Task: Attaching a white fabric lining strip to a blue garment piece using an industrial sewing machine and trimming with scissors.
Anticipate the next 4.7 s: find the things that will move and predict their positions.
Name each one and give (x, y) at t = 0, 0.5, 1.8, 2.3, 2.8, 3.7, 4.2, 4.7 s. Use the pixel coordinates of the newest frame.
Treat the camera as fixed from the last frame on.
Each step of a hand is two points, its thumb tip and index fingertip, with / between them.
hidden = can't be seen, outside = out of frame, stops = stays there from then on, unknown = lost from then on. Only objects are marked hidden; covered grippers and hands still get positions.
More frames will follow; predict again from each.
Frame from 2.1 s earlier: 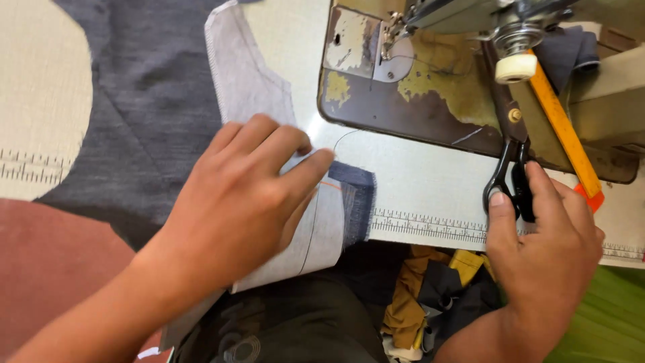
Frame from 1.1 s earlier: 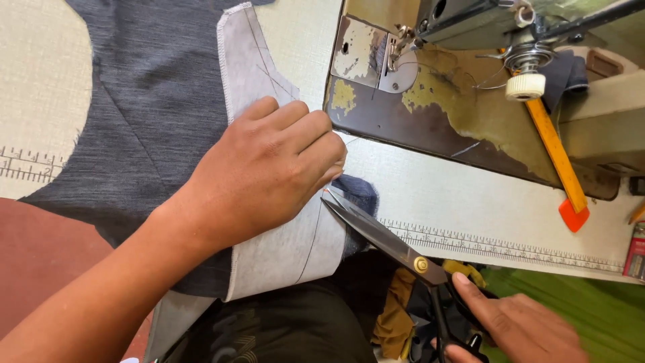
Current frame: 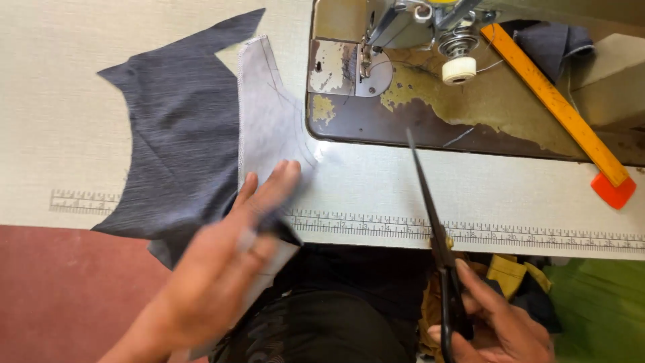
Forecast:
black-handled tailor scissors: (441, 247) (346, 240) (547, 136) stops
blue garment piece with white lining strip: (212, 166) (210, 172) hidden hidden hidden (272, 132) (242, 151) (250, 149)
left hand: (268, 241)/(291, 175) (182, 184)/(233, 170) unknown
right hand: (442, 322)/(464, 263) (353, 301)/(374, 248) outside outside outside outside (353, 199)/(352, 132) (382, 90)/(406, 83)

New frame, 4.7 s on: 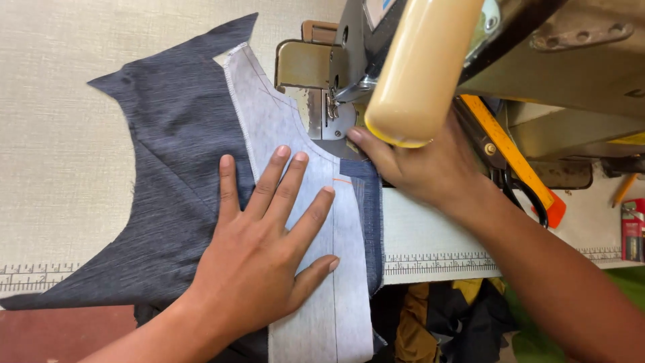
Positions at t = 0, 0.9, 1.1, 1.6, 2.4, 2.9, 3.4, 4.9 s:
blue garment piece with white lining strip: (227, 202) (242, 212) (243, 209) (247, 219) (244, 213) (241, 209) (249, 210) (244, 211)
left hand: (337, 259)/(328, 193) (317, 174)/(306, 147) (320, 170)/(308, 147) (319, 167)/(306, 148) (315, 163)/(308, 143) (320, 154)/(306, 150) (330, 145)/(306, 163) (310, 230)/(315, 167)
right hand: (354, 134)/(376, 127) (341, 148)/(341, 145) (330, 130)/(363, 137) (343, 159)/(343, 153) (371, 138)/(360, 148) (372, 136)/(388, 114) (341, 228)/(343, 193) (350, 230)/(344, 177)

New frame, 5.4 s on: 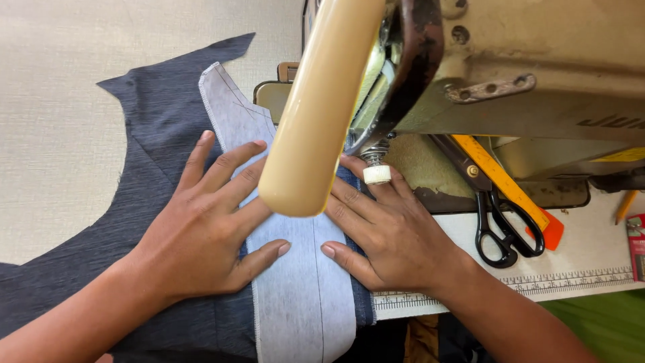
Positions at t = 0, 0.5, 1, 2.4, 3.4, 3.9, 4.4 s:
blue garment piece with white lining strip: (217, 232) (211, 220) (212, 219) (214, 216) (216, 214) (214, 205) (212, 203)
left hand: (289, 245)/(286, 197) (293, 241)/(302, 184) (293, 237)/(300, 182) (293, 238)/(306, 183) (293, 237)/(308, 182) (290, 226)/(308, 176) (292, 224)/(307, 170)
right hand: (325, 244)/(317, 195) (346, 237)/(340, 217) (349, 233)/(345, 226) (557, 227)/(584, 188) stops

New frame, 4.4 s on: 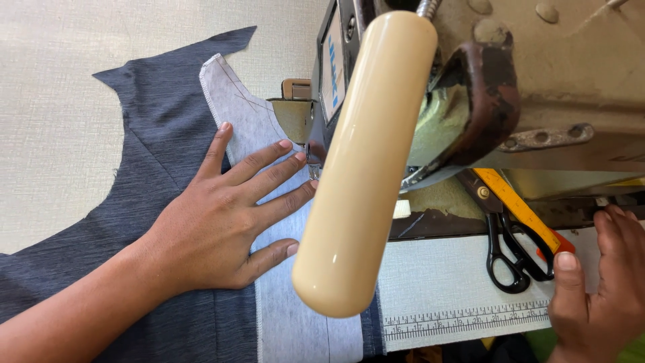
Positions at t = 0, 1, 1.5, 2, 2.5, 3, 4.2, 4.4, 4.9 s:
blue garment piece with white lining strip: (212, 227) (212, 227) (209, 228) (209, 271) (146, 204) (114, 193) (104, 183) (108, 180) (78, 177)
left hand: (297, 247)/(313, 190) (297, 243)/(317, 188) (297, 242)/(317, 187) (270, 345)/(241, 265) (173, 201)/(194, 121) (120, 193)/(114, 121) outside outside unknown

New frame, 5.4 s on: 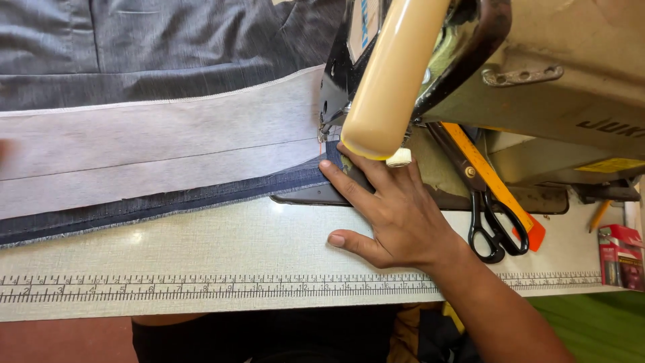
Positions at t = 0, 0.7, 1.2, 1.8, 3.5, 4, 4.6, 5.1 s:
blue garment piece with white lining strip: (171, 101) (194, 112) (185, 88) (196, 87) (174, 71) (153, 80) (172, 187) (190, 185)
left hand: (120, 150)/(114, 119) (293, 210)/(316, 168) (296, 212)/(320, 165) (292, 200)/(316, 168) (290, 179)/(315, 138) (198, 146)/(211, 92) (174, 271)/(136, 187) (288, 266)/(297, 190)
right hand: (331, 239)/(326, 165) (336, 242)/(336, 180) (412, 208)/(429, 166) (538, 234)/(573, 193) unknown

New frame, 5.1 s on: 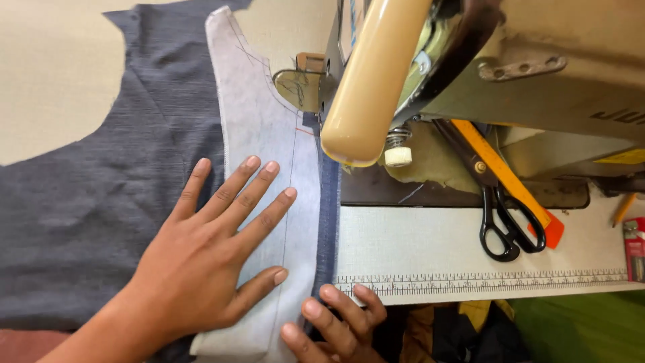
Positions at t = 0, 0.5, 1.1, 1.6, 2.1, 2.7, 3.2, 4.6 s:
blue garment piece with white lining strip: (186, 192) (192, 193) (212, 198) (217, 199) (210, 199) (213, 198) (211, 183) (204, 196)
left hand: (288, 271)/(294, 194) (307, 216)/(313, 160) (315, 200)/(318, 152) (310, 195)/(311, 157) (317, 208)/(313, 158) (316, 207)/(310, 162) (315, 195)/(316, 146) (311, 158)/(318, 102)
right hand: (298, 344)/(288, 331) (339, 335)/(320, 313) (348, 320)/(336, 308) (351, 316)/(335, 306) (347, 313)/(335, 305) (346, 306)/(340, 306) (348, 297)/(336, 293) (343, 302)/(331, 252)

